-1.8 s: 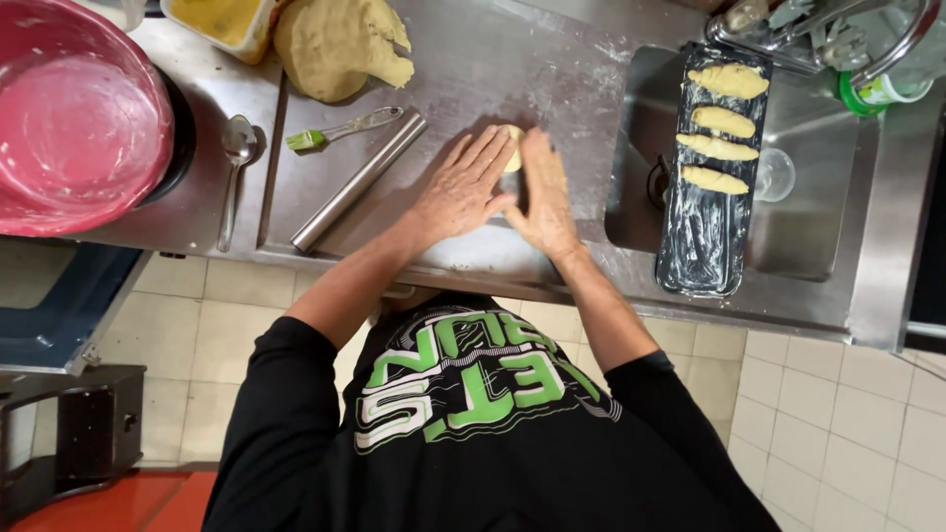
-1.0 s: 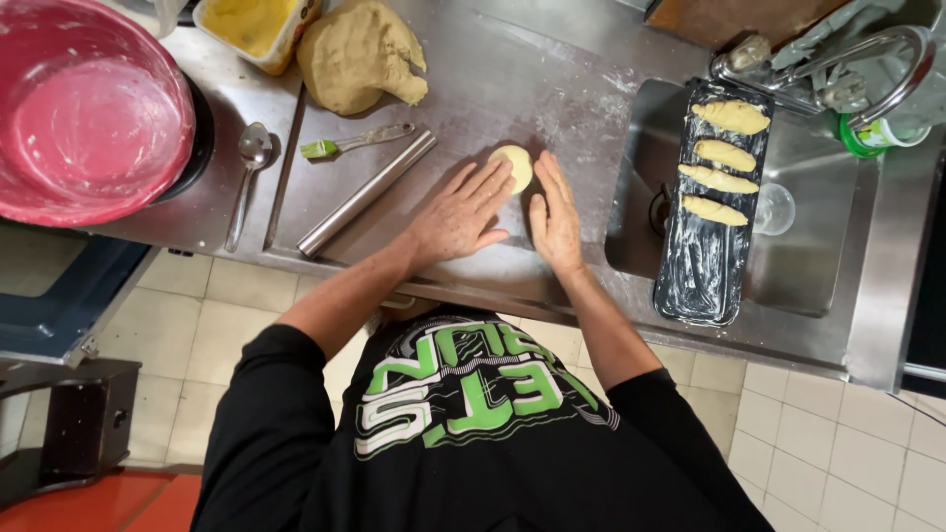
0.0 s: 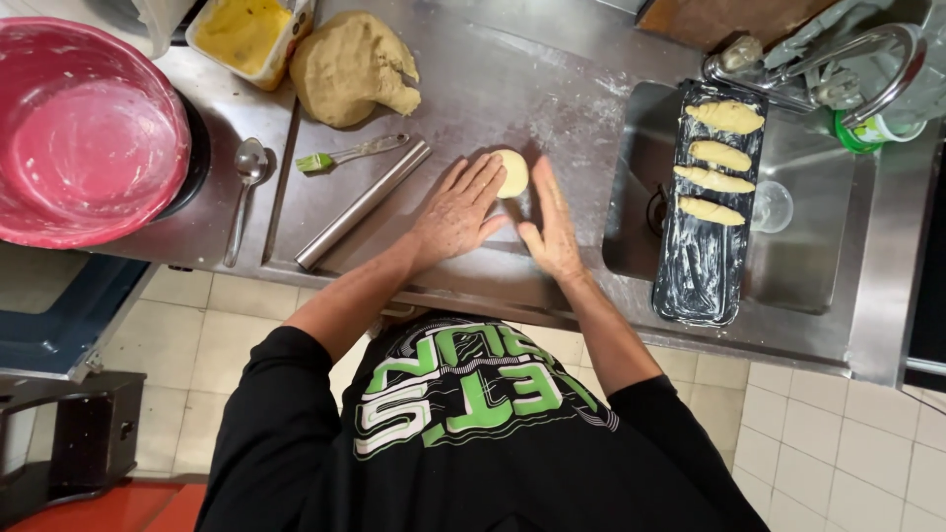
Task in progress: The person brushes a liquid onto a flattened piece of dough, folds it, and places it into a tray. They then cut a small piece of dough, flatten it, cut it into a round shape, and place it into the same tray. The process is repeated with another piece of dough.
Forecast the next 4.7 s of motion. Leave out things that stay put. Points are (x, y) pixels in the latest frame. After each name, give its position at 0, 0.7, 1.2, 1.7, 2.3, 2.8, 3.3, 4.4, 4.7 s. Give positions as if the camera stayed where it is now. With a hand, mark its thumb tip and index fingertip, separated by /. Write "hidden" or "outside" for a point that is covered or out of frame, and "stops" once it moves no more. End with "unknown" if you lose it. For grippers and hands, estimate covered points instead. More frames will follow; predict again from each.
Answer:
yellow-handled knife: hidden hidden hidden hidden hidden hidden hidden (401, 333) (435, 341)
cutlery drawer with white handle: hidden hidden hidden hidden (312, 310) (312, 310) (383, 305) (364, 363) (373, 348)
left hand: (507, 221)/(505, 171) (501, 211)/(502, 176) (494, 215)/(494, 181) (499, 214)/(493, 189) (468, 239)/(467, 231) (400, 326)/(407, 319) (401, 334)/(410, 312) (393, 399)/(393, 377) (395, 384)/(396, 363)
right hand: (518, 227)/(533, 167) (488, 241)/(501, 185) (497, 228)/(510, 191) (486, 208)/(508, 157) (482, 222)/(507, 169) (457, 206)/(493, 157) (505, 278)/(531, 248) (408, 345)/(402, 324) (431, 345)/(426, 321)

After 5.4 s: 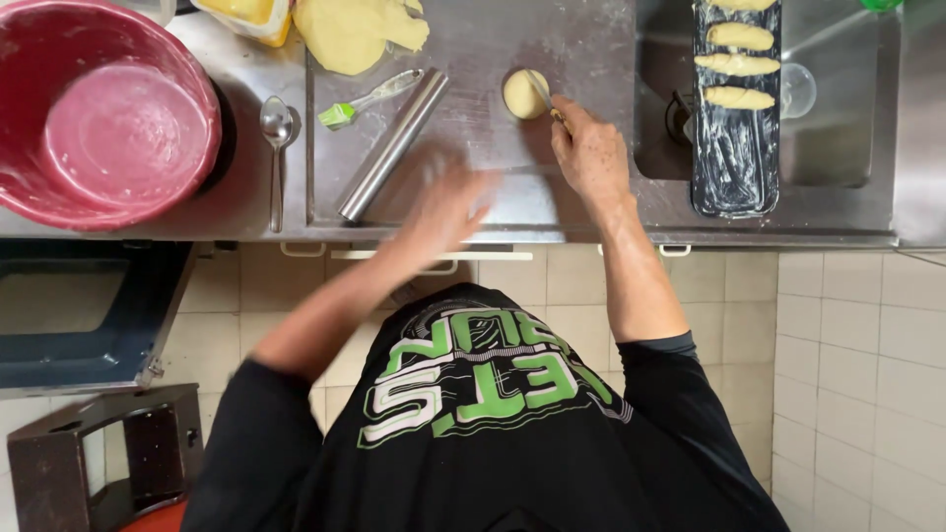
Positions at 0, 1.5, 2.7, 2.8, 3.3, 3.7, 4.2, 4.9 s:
round flattened dough piece: (525, 93) (530, 97) (532, 95) (533, 98) (539, 99) (537, 105) (573, 121) (744, 143)
yellow-handled knife: (551, 106) (556, 119) (576, 82) (570, 75) (557, 72) stops
left hand: (485, 204)/(501, 176) (511, 118)/(546, 80) (523, 138)/(528, 64) (528, 134)/(529, 66) (531, 131)/(538, 70) (525, 124)/(530, 81) (565, 120)/(568, 89) (723, 134)/(721, 126)
right hand: (559, 130)/(555, 98) (569, 144)/(567, 114) (583, 100)/(588, 72) (576, 93)/(580, 64) (558, 111)/(536, 75) (547, 102)/(540, 79) (590, 109)/(585, 96) (766, 125)/(762, 126)

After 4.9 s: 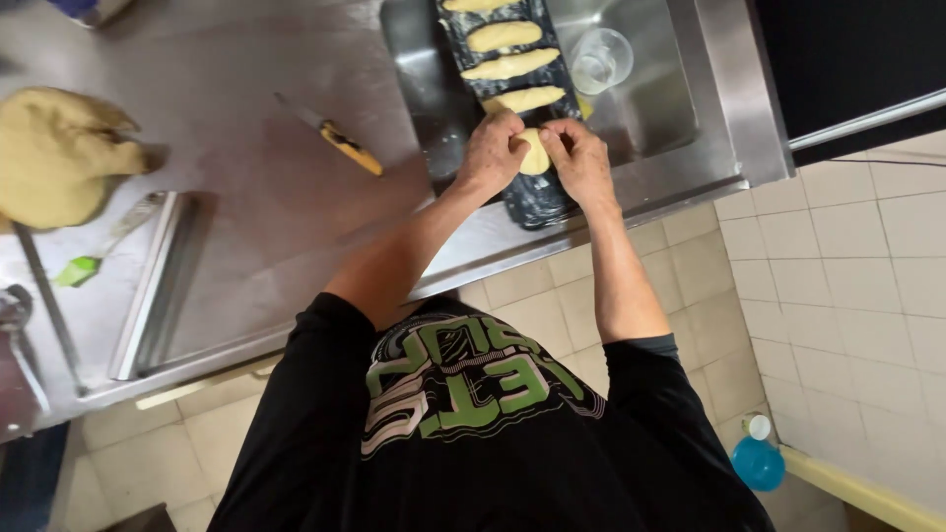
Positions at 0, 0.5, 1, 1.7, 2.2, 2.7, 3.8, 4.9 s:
round flattened dough piece: (532, 151) (550, 135) (555, 133) (555, 134) (555, 131) (548, 131) (536, 140) (536, 140)
left hand: (523, 139)/(521, 130) (540, 127)/(535, 120) (541, 152)/(547, 127) (533, 158)/(544, 120) (535, 151)/(546, 116) (536, 153)/(538, 117) (495, 174)/(491, 159) (100, 224)/(36, 183)
right hand: (542, 129)/(542, 129) (558, 113)/(557, 112) (566, 150)/(562, 118) (562, 162)/(565, 109) (559, 155)/(560, 110) (556, 150)/(556, 112) (534, 166)/(532, 141) (100, 194)/(39, 112)

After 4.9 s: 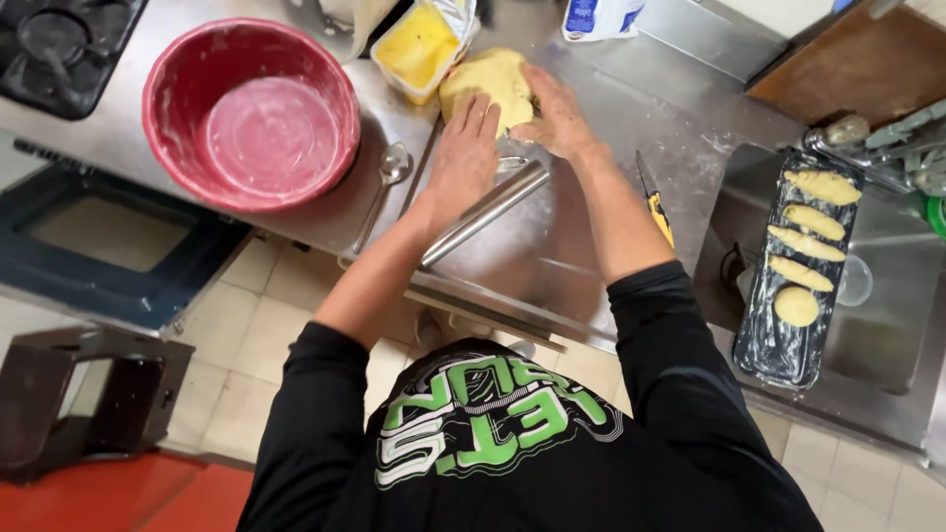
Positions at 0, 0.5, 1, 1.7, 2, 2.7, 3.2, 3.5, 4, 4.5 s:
small lump of dough: hidden hidden (551, 148) (602, 234) (590, 244) (577, 201) (567, 169) (562, 150) (596, 210) (583, 208)
left hand: (493, 152)/(496, 106) (510, 132)/(519, 65) (511, 127)/(522, 68) (523, 126)/(533, 62) (519, 124)/(532, 67) (523, 126)/(512, 67) (520, 118)/(511, 57) (514, 125)/(511, 57) (513, 120)/(515, 59) (512, 216)/(530, 188)
right hand: (505, 134)/(522, 65) (524, 119)/(516, 83) (541, 148)/(548, 151) (589, 244)/(592, 230) (574, 247)/(592, 229) (519, 125)/(553, 62) (527, 102)/(523, 84) (553, 137)/(554, 145) (589, 226)/(589, 197) (566, 203)/(588, 202)

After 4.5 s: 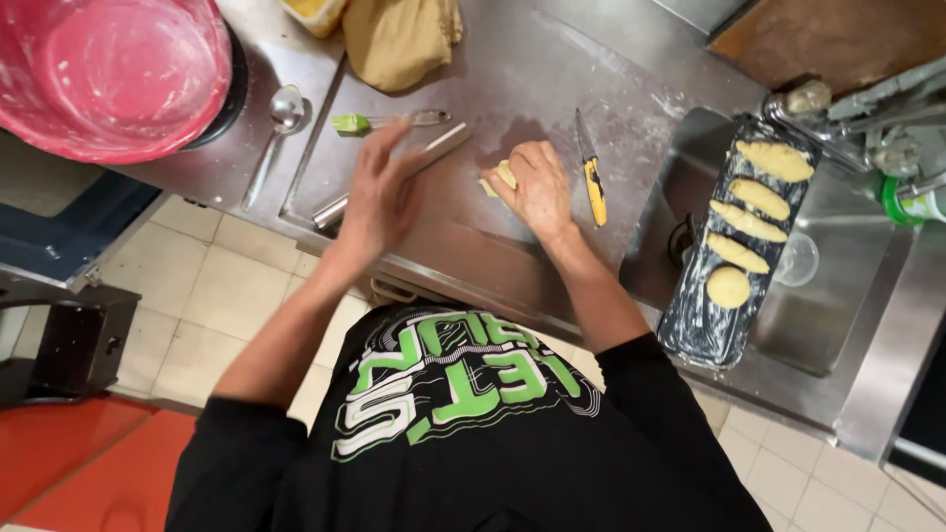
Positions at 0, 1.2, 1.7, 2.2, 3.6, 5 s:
steel rolling pin: (393, 176) (393, 176) (393, 176) (385, 191) (421, 127) (587, 107)
small lump of dough: (503, 179) (518, 188) (493, 198) (518, 197) (504, 194) (489, 195)
left hand: (414, 186)/(427, 156) (369, 259)/(384, 250) (405, 241)/(420, 232) (371, 205)/(379, 183) (407, 165)/(418, 131) (397, 215)/(405, 202)
right hand: (483, 172)/(509, 172) (505, 173)/(517, 155) (471, 204)/(472, 182) (497, 185)/(502, 173) (482, 197)/(490, 174) (456, 199)/(462, 174)

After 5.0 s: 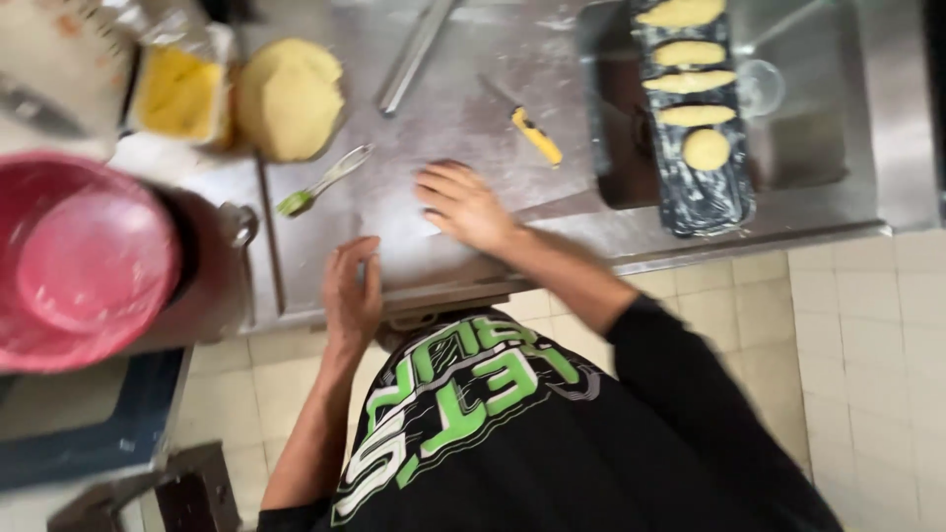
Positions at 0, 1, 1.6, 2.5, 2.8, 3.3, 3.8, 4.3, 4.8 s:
small lump of dough: (446, 194) (461, 216) (437, 218) (462, 166) (472, 195) (434, 164) (446, 194) (444, 164) (443, 197)
left hand: (378, 257)/(378, 242) (410, 305)/(419, 295) (426, 303)/(434, 295) (395, 310)/(401, 298) (393, 309)/(400, 298) (416, 300)/(424, 289) (414, 300)/(419, 288) (410, 294)/(418, 284) (419, 303)/(427, 292)
right hand: (421, 214)/(413, 190) (439, 232)/(431, 208) (415, 226)/(412, 206) (437, 164)/(443, 149) (446, 192)/(446, 182) (407, 159)/(409, 143) (428, 202)/(420, 183) (416, 156)/(420, 142) (419, 206)/(414, 188)

